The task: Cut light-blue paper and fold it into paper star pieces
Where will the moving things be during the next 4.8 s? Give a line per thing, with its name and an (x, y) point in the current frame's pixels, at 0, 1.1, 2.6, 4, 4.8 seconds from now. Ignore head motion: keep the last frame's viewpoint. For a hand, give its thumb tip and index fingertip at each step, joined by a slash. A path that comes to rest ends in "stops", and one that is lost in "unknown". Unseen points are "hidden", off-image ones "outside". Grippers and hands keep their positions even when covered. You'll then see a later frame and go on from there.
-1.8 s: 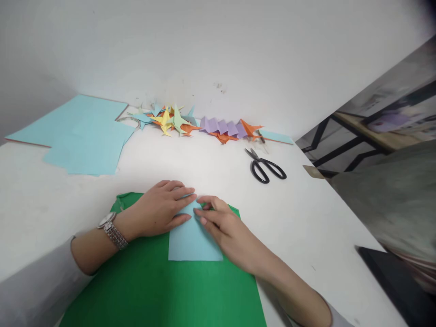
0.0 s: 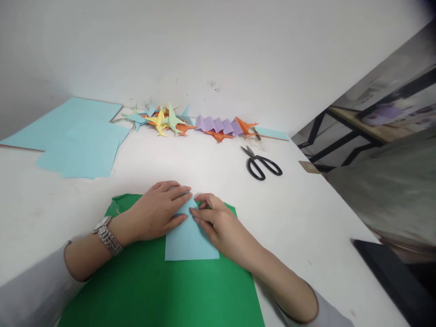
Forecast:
light-blue folded paper: (189, 232) (190, 232) (190, 231) (189, 220) (188, 214)
left hand: (184, 217)/(194, 197) (183, 226)/(194, 208) (182, 225)/(194, 212) (184, 207)/(194, 195) (198, 203)/(195, 183)
right hand: (196, 216)/(186, 217) (198, 221)/(189, 220) (204, 221)/(196, 212) (197, 207)/(194, 198) (197, 196)/(194, 197)

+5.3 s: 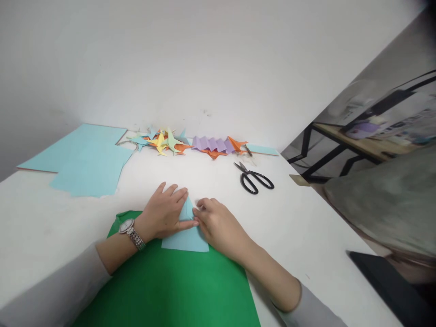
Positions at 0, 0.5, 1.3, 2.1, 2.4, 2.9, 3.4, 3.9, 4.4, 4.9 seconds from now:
light-blue folded paper: (186, 229) (186, 226) (182, 221) (189, 240) (189, 257) (196, 260) (206, 266) (200, 257) (180, 218) (199, 246)
left hand: (198, 222)/(191, 196) (196, 226)/(193, 202) (175, 194)/(173, 199) (193, 199)/(188, 199) (198, 213)/(189, 217) (188, 218)/(188, 223) (179, 220)/(183, 226) (184, 211)/(180, 216) (164, 185)/(159, 190) (183, 204)/(175, 209)
right hand: (197, 218)/(195, 218) (200, 225)/(197, 225) (190, 207)/(184, 197) (196, 206)/(198, 216) (191, 221)/(201, 231) (191, 222)/(199, 234) (199, 231)/(203, 241) (199, 225)/(206, 234) (212, 217)/(220, 225) (202, 211)/(205, 223)

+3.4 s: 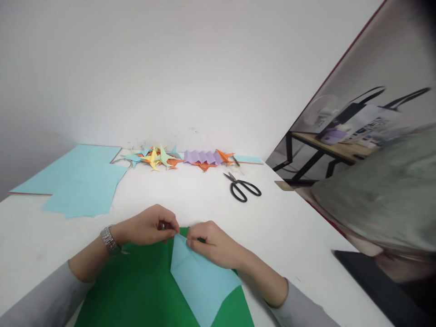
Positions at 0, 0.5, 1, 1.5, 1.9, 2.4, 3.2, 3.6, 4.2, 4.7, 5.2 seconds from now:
light-blue folded paper: (201, 277) (195, 270) (174, 232) (193, 257) (202, 271) (204, 275) (213, 284) (209, 276) (181, 240) (186, 244) (191, 247)
left hand: (173, 234)/(177, 240) (178, 225)/(174, 229) (158, 200)/(154, 205) (176, 217)/(169, 223) (181, 225)/(174, 232) (185, 231)/(179, 237) (182, 232)/(182, 242) (187, 225)/(181, 236) (175, 213)/(175, 215) (181, 224)/(180, 228) (189, 234)/(189, 225)
right hand: (192, 242)/(197, 253) (193, 237)/(200, 245) (204, 228)/(212, 236) (194, 223)/(198, 234) (189, 236)/(201, 246) (189, 240)/(201, 249) (187, 246)/(202, 251) (186, 234)/(203, 243) (189, 229)/(181, 212) (188, 228)/(182, 218) (188, 227)/(182, 216)

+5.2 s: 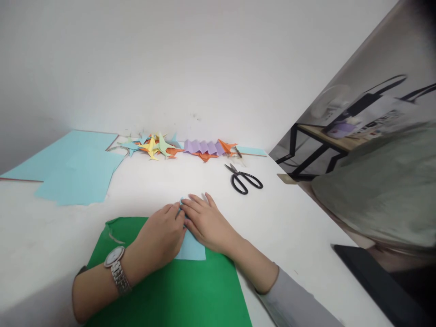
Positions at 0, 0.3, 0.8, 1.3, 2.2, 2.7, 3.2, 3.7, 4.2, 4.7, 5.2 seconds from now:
left hand: (185, 226)/(186, 217) (186, 226)/(189, 212) (186, 228)/(188, 220) (175, 242)/(186, 221) (171, 237)/(183, 215) (171, 242)/(184, 223) (172, 245)/(184, 224) (172, 245)/(184, 224) (173, 245)/(184, 224) (174, 250)/(186, 224) (176, 251)/(186, 224)
right hand: (185, 218)/(178, 207) (192, 212)/(180, 206) stops

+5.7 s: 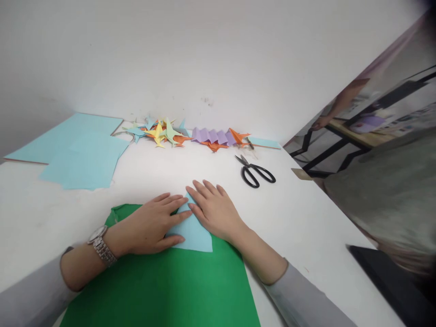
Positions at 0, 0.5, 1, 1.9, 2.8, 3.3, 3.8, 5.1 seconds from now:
left hand: (183, 241)/(195, 214) (182, 241)/(193, 213) (179, 243)/(191, 212) (180, 243)/(191, 212) (176, 261)/(175, 247) unknown
right hand: (191, 204)/(188, 186) (193, 201)/(188, 188) (194, 201)/(188, 189) (193, 204)/(184, 193) (189, 204)/(183, 194) (187, 203)/(186, 189) (190, 198)/(189, 187) (197, 216)/(191, 212)

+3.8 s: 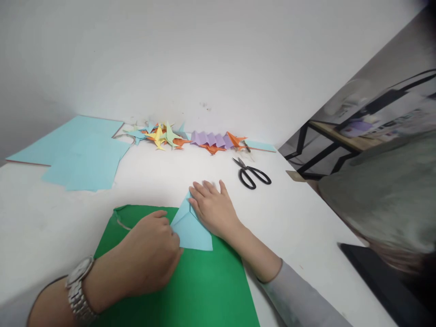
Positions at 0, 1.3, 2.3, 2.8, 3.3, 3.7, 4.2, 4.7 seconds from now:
left hand: (180, 245)/(174, 250) (186, 235)/(190, 216) (189, 237)/(193, 215) stops
right hand: (191, 198)/(190, 188) (198, 216)/(192, 212) (200, 211)/(191, 213) (197, 205)/(191, 200) (198, 204)/(191, 201) (205, 209)/(194, 206) (209, 216)/(198, 217) (219, 229)/(204, 233)

